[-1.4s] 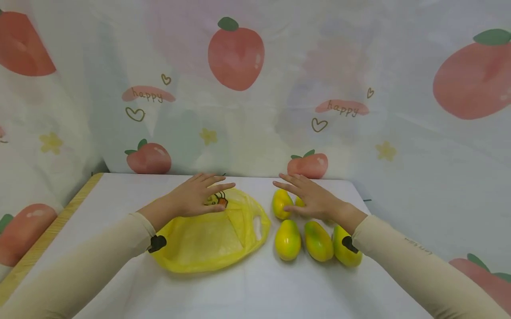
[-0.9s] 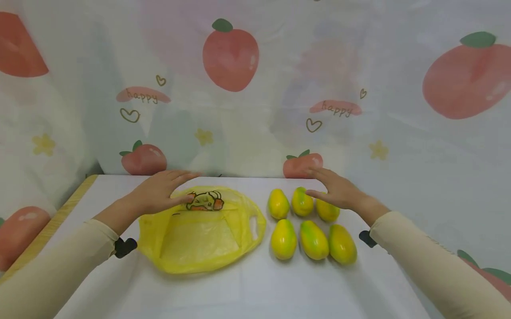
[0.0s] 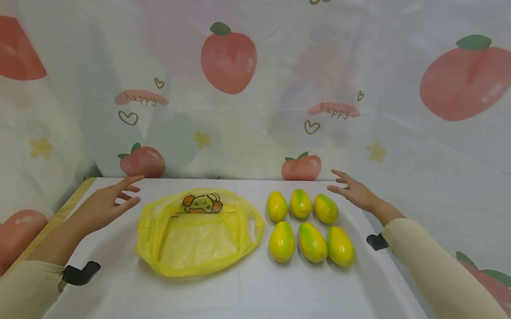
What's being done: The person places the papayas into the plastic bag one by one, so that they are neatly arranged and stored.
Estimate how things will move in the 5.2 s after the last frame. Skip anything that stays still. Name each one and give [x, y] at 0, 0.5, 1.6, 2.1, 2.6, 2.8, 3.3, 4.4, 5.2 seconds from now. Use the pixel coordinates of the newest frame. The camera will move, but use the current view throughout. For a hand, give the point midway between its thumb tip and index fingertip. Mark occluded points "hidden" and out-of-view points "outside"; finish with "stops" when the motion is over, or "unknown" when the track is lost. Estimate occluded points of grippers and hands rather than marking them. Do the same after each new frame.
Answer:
left hand: [152, 188] [144, 199] [152, 212] stops
right hand: [337, 178] [342, 183] [337, 195] [336, 199] stops

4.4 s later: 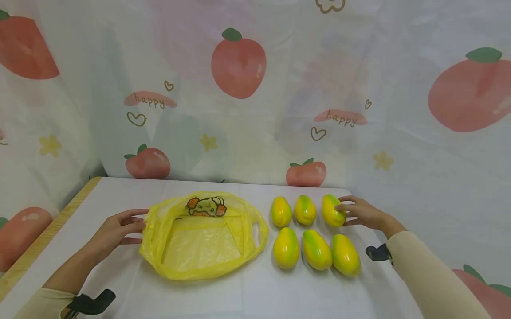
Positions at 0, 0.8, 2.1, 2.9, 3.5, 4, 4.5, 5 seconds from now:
yellow-green papaya: [333, 211] [330, 209] [315, 215] [301, 220] [292, 223] [283, 225] [273, 227] [264, 228]
right hand: [344, 204] [342, 202] [330, 208] [316, 212] [306, 216] [297, 216] [289, 218] [278, 219]

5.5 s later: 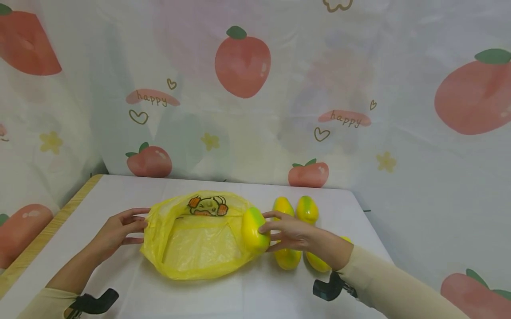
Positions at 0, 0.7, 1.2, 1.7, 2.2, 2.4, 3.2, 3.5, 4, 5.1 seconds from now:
yellow-green papaya: [255, 230] [244, 234] [240, 235] [232, 237] [227, 236] [224, 236] [210, 241] [205, 242] [196, 247] [184, 249]
right hand: [269, 222] [259, 225] [254, 227] [248, 229] [243, 228] [240, 228] [227, 232] [222, 234] [213, 238] [202, 240]

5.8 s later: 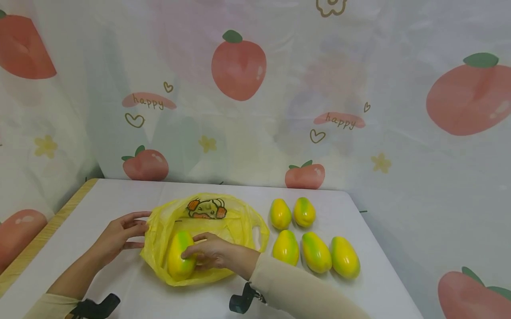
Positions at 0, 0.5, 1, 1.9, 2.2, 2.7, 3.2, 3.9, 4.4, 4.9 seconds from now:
right hand: [197, 247] [194, 248] [191, 249] [191, 249] [191, 248] [194, 246] [226, 211] [301, 174] [323, 185] [320, 198]

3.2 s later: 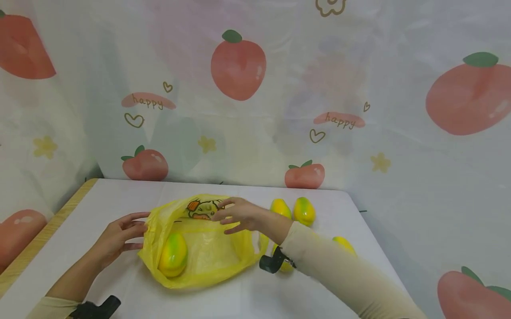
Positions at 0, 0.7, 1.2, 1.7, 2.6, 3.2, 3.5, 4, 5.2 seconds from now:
right hand: [226, 211] [301, 174] [322, 185] [320, 198] [318, 206] [318, 206] [317, 206] [317, 206] [314, 196]

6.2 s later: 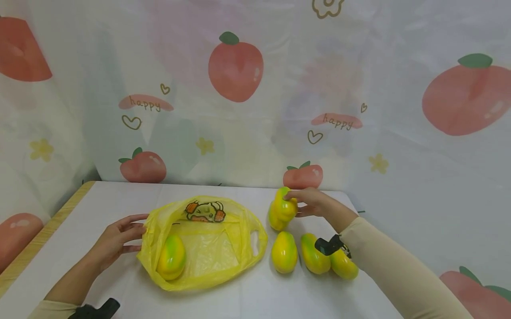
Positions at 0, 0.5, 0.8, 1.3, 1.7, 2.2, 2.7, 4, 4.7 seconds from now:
yellow-green papaya: [285, 204] [274, 204] [267, 205] [253, 206] [244, 207] [235, 211] [225, 217] [205, 224] [195, 224]
right hand: [296, 196] [286, 197] [278, 200] [265, 200] [255, 202] [247, 206] [236, 211] [219, 215] [210, 215]

